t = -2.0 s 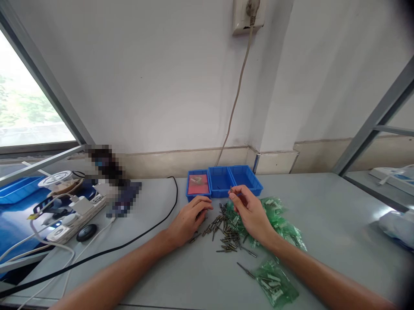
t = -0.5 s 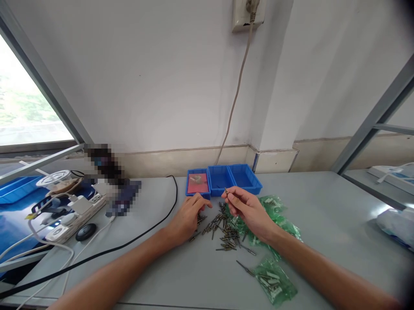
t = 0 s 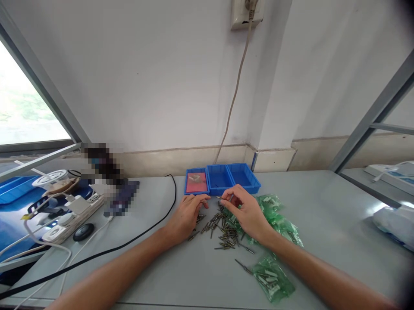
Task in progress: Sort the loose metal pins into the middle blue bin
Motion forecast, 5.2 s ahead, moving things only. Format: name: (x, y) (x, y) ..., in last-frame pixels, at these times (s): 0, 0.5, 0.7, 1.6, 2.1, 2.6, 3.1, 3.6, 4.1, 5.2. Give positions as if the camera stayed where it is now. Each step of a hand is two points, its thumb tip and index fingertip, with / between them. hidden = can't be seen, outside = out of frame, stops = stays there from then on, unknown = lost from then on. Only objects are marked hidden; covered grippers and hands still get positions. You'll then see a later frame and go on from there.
thin metal pin: (222, 198) (230, 186) (229, 187) (229, 195) (234, 186) (233, 184) (232, 185) (231, 185) (227, 190) (228, 187)
left hand: (200, 203)/(209, 199) (204, 205)/(208, 204) (206, 206)/(207, 206) (218, 235)/(215, 214) (211, 221)/(214, 218) (206, 217)/(212, 216) (208, 217)/(209, 216) (206, 217)/(208, 217) (206, 216)/(210, 213) (203, 217)/(204, 219)
right hand: (223, 199)/(224, 201) (230, 185)/(235, 198) (231, 184)/(229, 189) (230, 192)/(235, 199) (235, 184)/(235, 190) (234, 184)/(232, 186) (233, 184)/(230, 187) (233, 184)/(229, 187) (227, 191)/(227, 189) (230, 188)/(226, 193)

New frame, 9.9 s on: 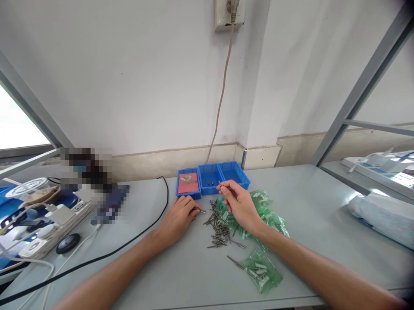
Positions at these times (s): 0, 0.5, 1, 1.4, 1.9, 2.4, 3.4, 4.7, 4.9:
left hand: (199, 209)/(199, 212) (199, 210)/(200, 212) (199, 211)/(200, 213) (200, 211)/(200, 213) (200, 212)/(199, 215) (201, 211)/(199, 215) (200, 210)/(203, 209) (201, 212)/(205, 206) (201, 212)/(203, 205)
right hand: (221, 186)/(219, 190) (218, 191)/(219, 192) (220, 186)/(217, 191) (215, 192)/(218, 194) (222, 182)/(225, 193) (216, 193)/(215, 191) (218, 195)/(223, 200) (210, 205)/(209, 211) (211, 205)/(210, 210)

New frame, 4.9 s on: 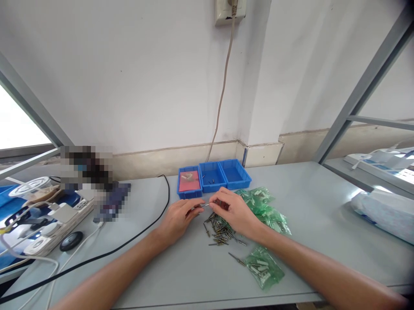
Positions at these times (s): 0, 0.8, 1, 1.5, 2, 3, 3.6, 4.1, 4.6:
thin metal pin: (206, 204) (205, 209) (205, 209) (206, 207) (213, 195) hidden hidden hidden hidden
thin metal pin: hidden hidden hidden hidden (204, 203) (206, 209) (214, 196) (216, 188) (221, 185)
left hand: (202, 210)/(204, 203) (204, 213)/(199, 210) (204, 213)/(201, 210) (201, 211)/(203, 207) (199, 205)/(199, 205) (204, 212)/(204, 211) (199, 206)/(201, 206) (200, 206)/(198, 208) (198, 203)/(200, 204)
right hand: (212, 203)/(212, 208) (210, 207)/(210, 213) (209, 208)/(210, 214) (210, 206)/(208, 210) (220, 194)/(210, 197) (209, 208)/(211, 215) (219, 193)/(211, 197) (220, 189)/(216, 186) (220, 185)/(219, 191)

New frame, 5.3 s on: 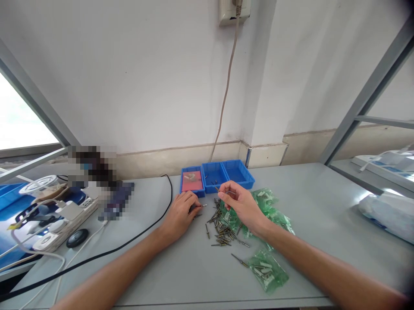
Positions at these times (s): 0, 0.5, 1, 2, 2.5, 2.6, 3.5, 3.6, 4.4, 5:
thin metal pin: (223, 192) (223, 185) (219, 191) (222, 194) (221, 185) (223, 182) hidden hidden hidden hidden
right hand: (218, 191)/(222, 194) (222, 188)/(222, 191) (221, 191)/(222, 192) (218, 193)/(223, 195) (222, 183)/(229, 196) (223, 181)/(229, 194) (212, 204)/(214, 209) (212, 205)/(213, 209) (213, 200)/(212, 203) (212, 202)/(212, 204)

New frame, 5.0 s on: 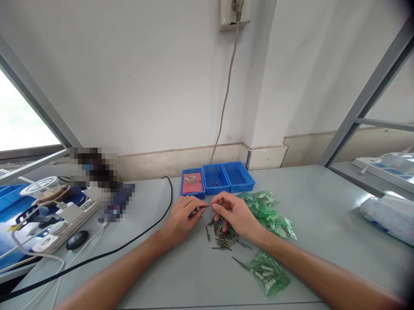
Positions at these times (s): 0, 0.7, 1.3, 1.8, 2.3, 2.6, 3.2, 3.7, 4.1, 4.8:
thin metal pin: (210, 204) (209, 206) (207, 207) (207, 209) (209, 208) (209, 209) (209, 209) (219, 198) (220, 191) (219, 192)
left hand: (203, 209)/(207, 207) (201, 208)/(206, 206) (201, 207)/(203, 208) (202, 207)/(201, 214) (203, 208)/(203, 212) (205, 210)/(205, 211) stops
right hand: (212, 204)/(212, 206) (212, 206)/(212, 208) (212, 207)/(211, 209) (212, 208)/(211, 210) (211, 210)/(211, 210) (211, 209)/(212, 211) (211, 209)/(213, 210) (220, 191)/(224, 196) (223, 189)/(219, 195) (219, 195)/(222, 194)

